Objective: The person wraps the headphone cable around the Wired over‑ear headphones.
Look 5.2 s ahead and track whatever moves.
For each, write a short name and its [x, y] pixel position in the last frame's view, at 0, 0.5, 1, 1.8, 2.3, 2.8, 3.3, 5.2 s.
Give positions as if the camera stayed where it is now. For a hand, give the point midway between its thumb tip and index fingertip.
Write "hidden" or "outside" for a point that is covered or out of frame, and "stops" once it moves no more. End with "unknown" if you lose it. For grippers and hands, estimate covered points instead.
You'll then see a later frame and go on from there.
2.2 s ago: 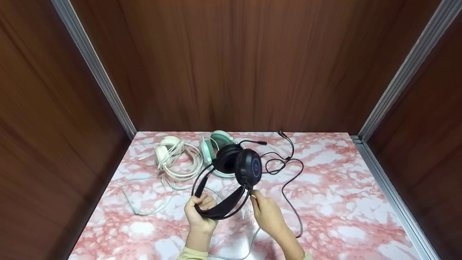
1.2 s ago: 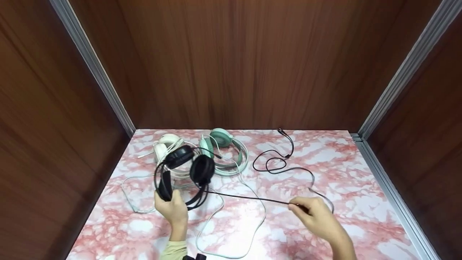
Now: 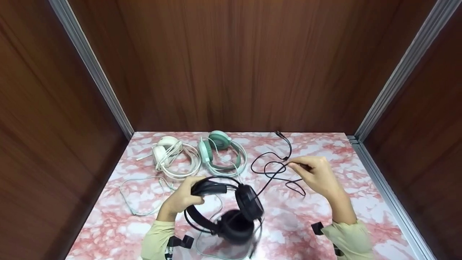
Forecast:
black wired headphones: [225, 209] [235, 201] [221, 163] [193, 173] [192, 175] [203, 186] [218, 206] [233, 178]
left hand: [211, 191] [204, 187] [196, 177] [180, 188] [180, 179] [193, 176] [210, 186] [204, 185]
right hand: [292, 163] [277, 167] [266, 188] [284, 203] [288, 205] [286, 193] [287, 181] [258, 190]

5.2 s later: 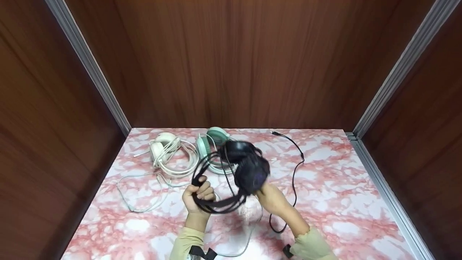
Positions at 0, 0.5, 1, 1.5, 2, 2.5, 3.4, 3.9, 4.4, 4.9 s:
black wired headphones: [231, 175] [194, 163] [170, 164] [177, 164] [202, 171] [216, 203] [231, 173] [198, 161] [194, 161] [194, 162]
left hand: [202, 182] [179, 182] [161, 181] [170, 172] [195, 165] [205, 180] [200, 175] [181, 176] [179, 178] [184, 175]
right hand: [256, 187] [269, 203] [284, 204] [285, 201] [288, 178] [287, 163] [262, 180] [265, 196] [269, 201] [270, 208]

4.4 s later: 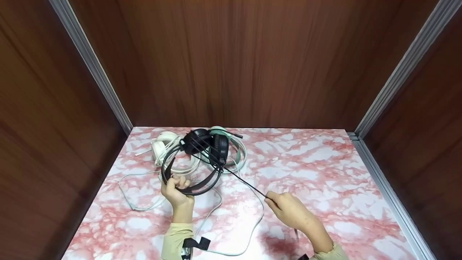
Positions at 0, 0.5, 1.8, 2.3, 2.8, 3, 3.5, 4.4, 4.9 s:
black wired headphones: [196, 160] [196, 161] [242, 204] [244, 191] [248, 194] [247, 193] [250, 202] [286, 167] [307, 149]
left hand: [180, 177] [186, 174] [216, 189] [211, 184] [219, 184] [220, 183] [226, 186] [221, 185] [225, 200]
right hand: [271, 201] [271, 207] [295, 160] [280, 163] [279, 178] [282, 179] [276, 184] [310, 161] [328, 143]

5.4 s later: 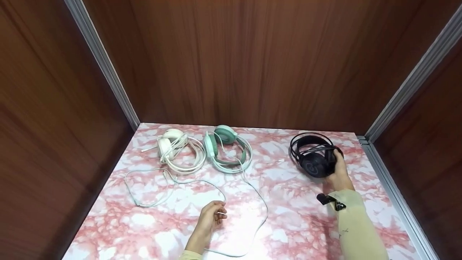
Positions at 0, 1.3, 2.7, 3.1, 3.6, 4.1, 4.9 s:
mint green wired headphones: [228, 149] [228, 149] [228, 149] [228, 149] [226, 149] [231, 153] [258, 184]
left hand: [228, 201] [228, 205] [228, 195] [231, 193] [233, 197] [235, 198] [251, 202]
right hand: [334, 148] [353, 154] [259, 170] [248, 161] [246, 161] [245, 168] [262, 193]

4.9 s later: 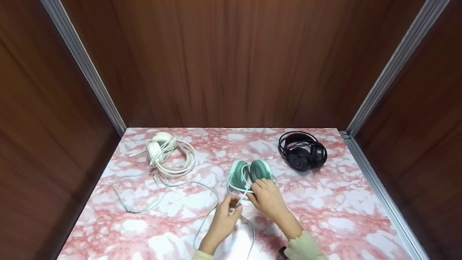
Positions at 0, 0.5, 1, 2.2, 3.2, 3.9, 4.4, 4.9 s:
mint green wired headphones: [250, 178] [266, 185] [266, 180] [262, 160] [291, 158] [279, 180] [262, 191] [259, 163]
left hand: [244, 199] [225, 181] [225, 165] [239, 182] [226, 191] [216, 166] [221, 157] [235, 169]
right hand: [254, 189] [265, 201] [278, 188] [288, 170] [320, 166] [315, 172] [286, 180] [274, 168]

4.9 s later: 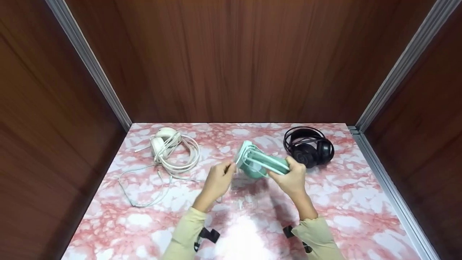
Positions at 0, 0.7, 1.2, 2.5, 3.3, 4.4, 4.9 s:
mint green wired headphones: [261, 160] [276, 148] [292, 136] [268, 198] [270, 149] [300, 134] [302, 184]
left hand: [237, 166] [239, 185] [237, 205] [218, 158] [244, 187] [235, 196] [214, 173]
right hand: [277, 165] [303, 159] [330, 153] [298, 176] [292, 152] [339, 151] [337, 156]

